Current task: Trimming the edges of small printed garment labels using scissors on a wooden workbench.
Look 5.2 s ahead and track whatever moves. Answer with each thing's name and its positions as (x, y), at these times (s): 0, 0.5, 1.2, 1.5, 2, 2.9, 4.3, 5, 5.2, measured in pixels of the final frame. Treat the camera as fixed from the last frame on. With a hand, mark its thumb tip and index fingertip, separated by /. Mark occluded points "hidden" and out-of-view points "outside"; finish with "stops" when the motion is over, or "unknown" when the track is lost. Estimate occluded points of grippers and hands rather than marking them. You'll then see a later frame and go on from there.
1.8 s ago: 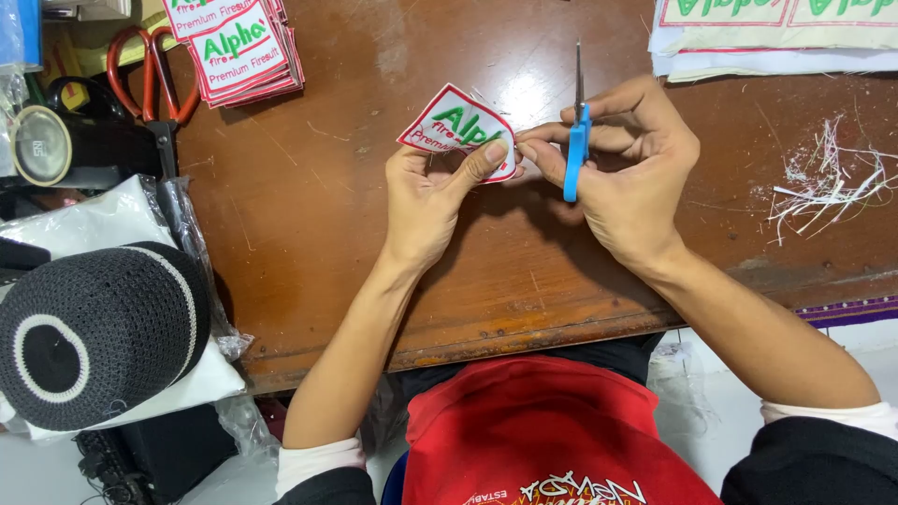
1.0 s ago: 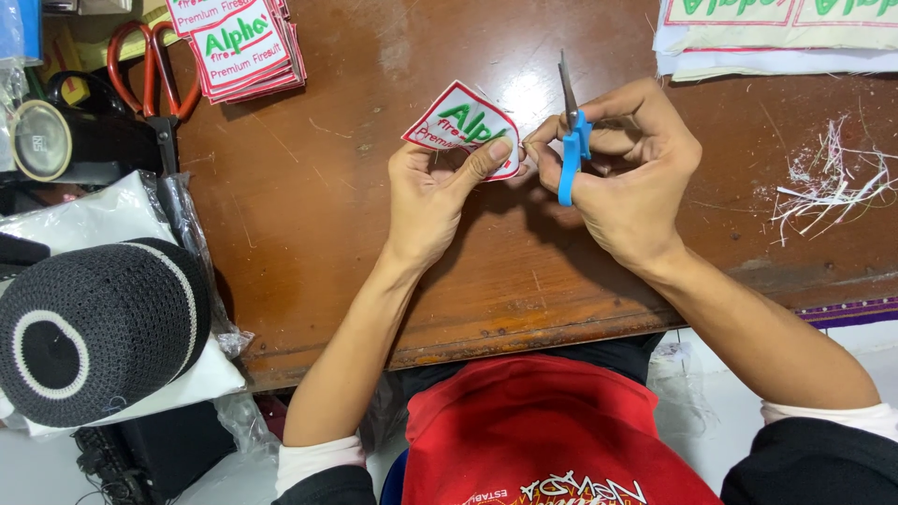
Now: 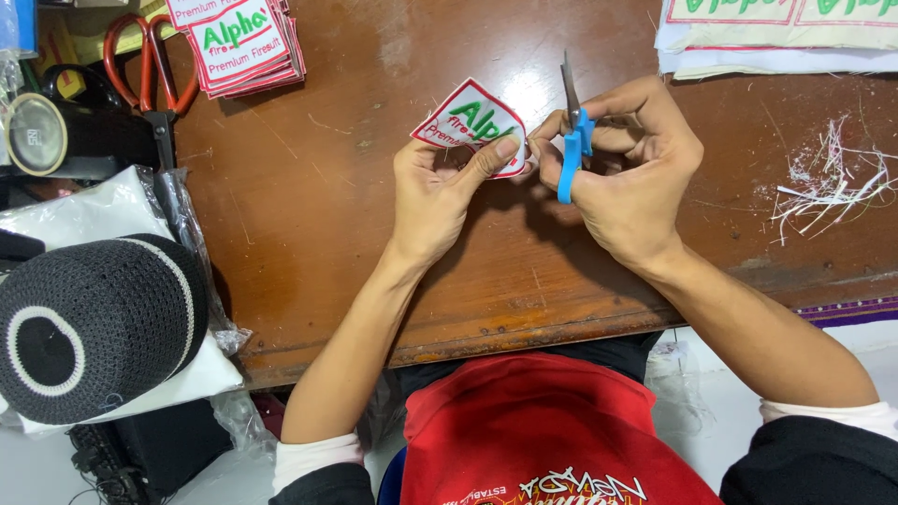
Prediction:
white Alpha garment label with red border: (471, 128) (415, 103) (395, 101) (396, 100) stops
small blue-handled scissors: (575, 129) (560, 132) (507, 159) stops
left hand: (513, 145)/(507, 134) (459, 119)/(461, 110) (438, 120)/(435, 101) (439, 121)/(432, 97) (443, 120)/(435, 96) (440, 119)/(429, 93) (444, 119)/(432, 92) stops
right hand: (535, 145)/(583, 118) (510, 182)/(561, 144) (481, 200)/(529, 178) (483, 191)/(526, 173) (481, 189)/(526, 171) (476, 193)/(527, 169) (475, 189)/(524, 169) (482, 180)/(533, 172) (480, 178)/(532, 172)

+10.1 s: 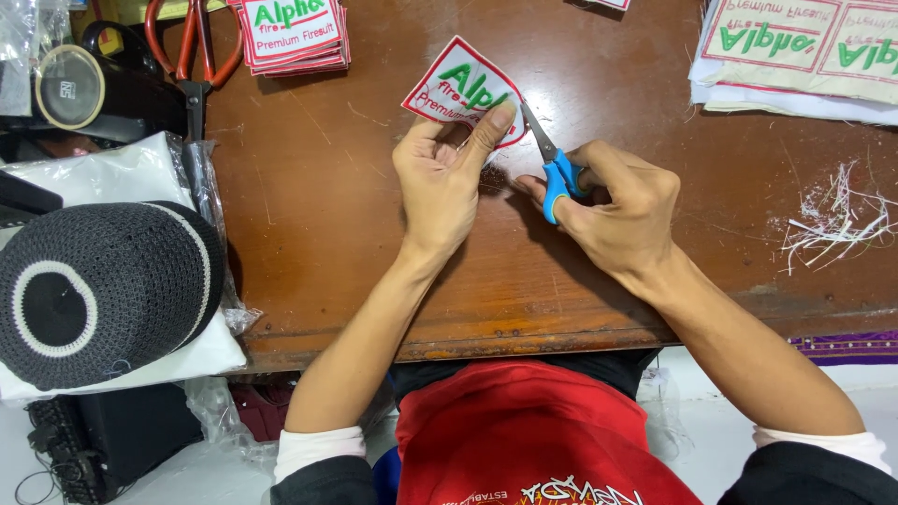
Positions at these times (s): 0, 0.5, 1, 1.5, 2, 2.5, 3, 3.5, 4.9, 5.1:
white Alpha garment label with red border: (466, 95) (466, 96) (466, 96) (466, 94) (465, 93) (464, 88) (477, 107) (514, 128) (556, 166) (560, 163)
small blue-handled scissors: (551, 159) (550, 159) (550, 159) (551, 156) (556, 157) (564, 150) (601, 150) (616, 131) (627, 128) (627, 128)
left hand: (508, 117)/(498, 94) (509, 117)/(499, 96) (510, 116)/(500, 98) (507, 116)/(497, 92) (505, 116)/(495, 93) (503, 115)/(494, 91) (509, 118)/(503, 106) (560, 151)/(537, 127) (558, 153)/(556, 141) (557, 159)/(555, 146)
right hand: (520, 179)/(574, 185) (520, 180)/(573, 182) (521, 177)/(580, 194) (541, 170)/(575, 181) (526, 174)/(575, 180) (534, 165)/(579, 171) (550, 165)/(596, 155) (563, 158)/(614, 138) (573, 154)/(626, 131) (574, 149)/(625, 132)

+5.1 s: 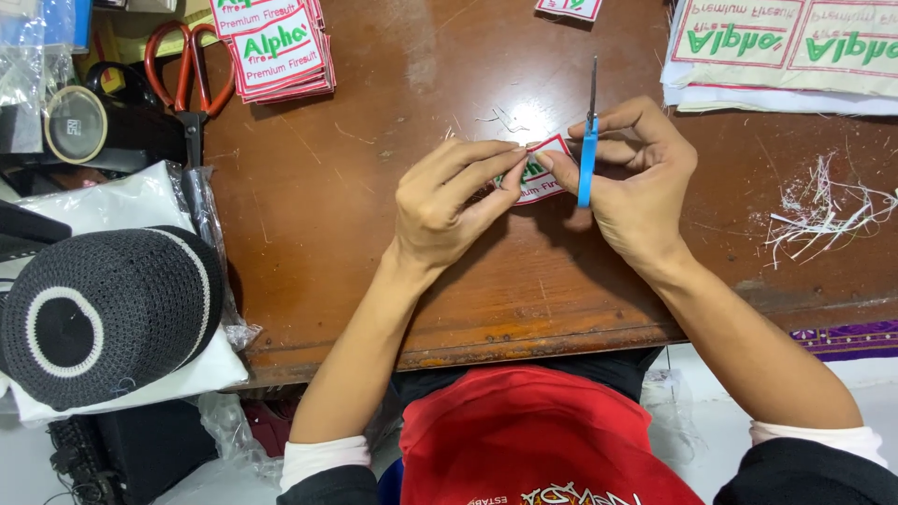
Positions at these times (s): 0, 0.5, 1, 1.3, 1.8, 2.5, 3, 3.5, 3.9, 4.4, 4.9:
white Alpha garment label with red border: (528, 171) (531, 168) (509, 135) (505, 126) (508, 131) (510, 129) (504, 125) (504, 130) (503, 130) (505, 133) (470, 151)
small blue-handled scissors: (589, 135) (596, 130) (587, 137) (528, 171) (531, 165) (533, 162) (538, 158) (531, 161) (530, 162) (531, 161) (544, 164)
left hand: (524, 168)/(519, 156) (517, 160)/(511, 155) (489, 132)/(487, 121) (488, 125)/(473, 106) (490, 138)/(481, 120) (490, 137)/(484, 120) (484, 134)/(480, 116) (484, 134)/(482, 111) (482, 137)/(483, 117) (481, 139)/(483, 122) (461, 133)/(464, 110)
right hand: (541, 158)/(588, 139) (543, 150)/(591, 139) (534, 168)/(590, 147) (506, 204)/(539, 178) (541, 182)/(544, 163) (556, 181)/(558, 174) (547, 177)/(551, 159) (542, 178)/(550, 163) (540, 180)/(548, 162) (522, 176)/(549, 165) (531, 177)/(559, 176)

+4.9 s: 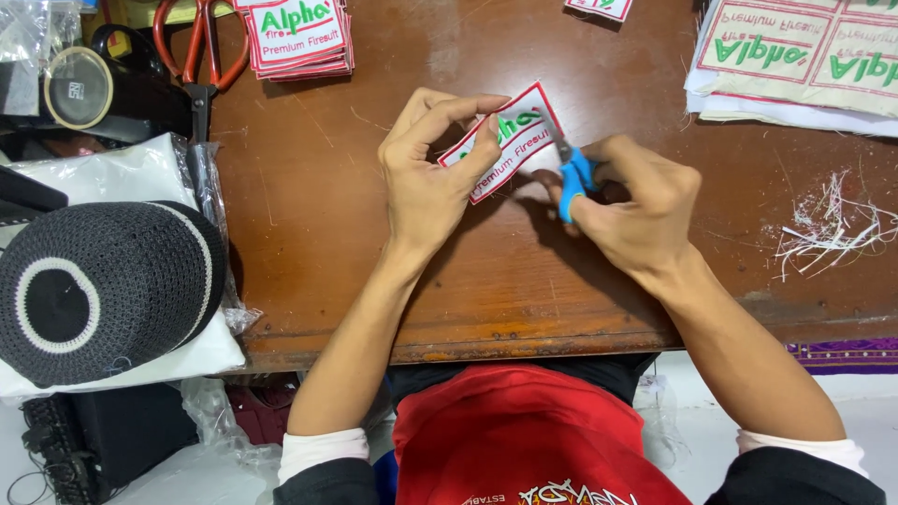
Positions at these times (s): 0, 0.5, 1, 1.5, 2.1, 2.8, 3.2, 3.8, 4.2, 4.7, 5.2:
white Alpha garment label with red border: (501, 143) (515, 160) (536, 199) (537, 202) (535, 203) (545, 201) (546, 200) (562, 202) (532, 183) (521, 185) (520, 177)
small blue-handled scissors: (570, 161) (621, 127) (597, 137) (590, 140) (592, 137) (609, 127) (601, 133) (601, 130) (608, 178) (578, 183) (580, 177)
left hand: (493, 124)/(499, 100) (507, 144)/(518, 120) (540, 163)/(535, 135) (501, 111)/(503, 116) (550, 180)/(551, 125) (515, 119)/(530, 117) (539, 156)/(540, 155) (545, 178)/(537, 166) (519, 147)/(511, 131) (518, 143)/(514, 131) (510, 140)/(506, 129)
right hand: (555, 174)/(584, 174) (562, 159)/(616, 136) (551, 166)/(586, 136) (547, 170)/(578, 146) (548, 172)/(579, 145) (563, 158)/(595, 136) (557, 160)/(592, 137) (558, 151)/(593, 134) (572, 228)/(594, 206) (561, 229)/(575, 220) (558, 221)/(576, 211)

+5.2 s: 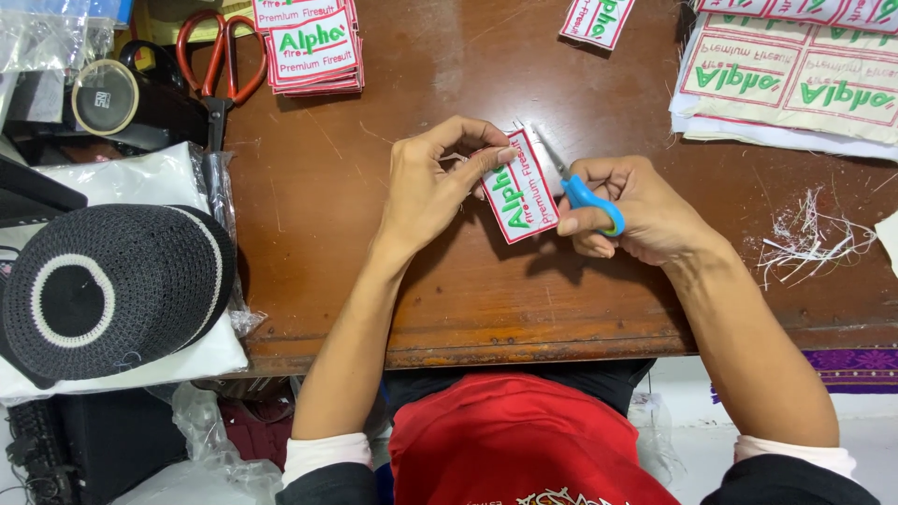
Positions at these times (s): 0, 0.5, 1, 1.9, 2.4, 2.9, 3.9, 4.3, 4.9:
white Alpha garment label with red border: (519, 187) (541, 139) (561, 137) (563, 142) (560, 142) (541, 124) (557, 160) (516, 151) (519, 168)
small blue-handled scissors: (574, 188) (568, 212) (548, 197) (550, 193) (548, 194) (558, 205) (628, 130) (641, 148) (551, 200)
left hand: (510, 153)/(506, 143) (497, 123)/(491, 120) (502, 127)/(507, 126) (502, 125)/(508, 128) (504, 130)/(509, 130) (480, 117)/(489, 120) (510, 153)/(517, 131) (496, 140)/(495, 115) (513, 152)/(504, 125)
right hand: (554, 228)/(570, 220) (563, 267)/(554, 240) (541, 231)/(534, 233) (547, 228)/(538, 232) (540, 226)/(542, 236) (534, 255)/(548, 231) (575, 155)/(615, 148) (582, 158)/(628, 149) (537, 243)/(545, 233)

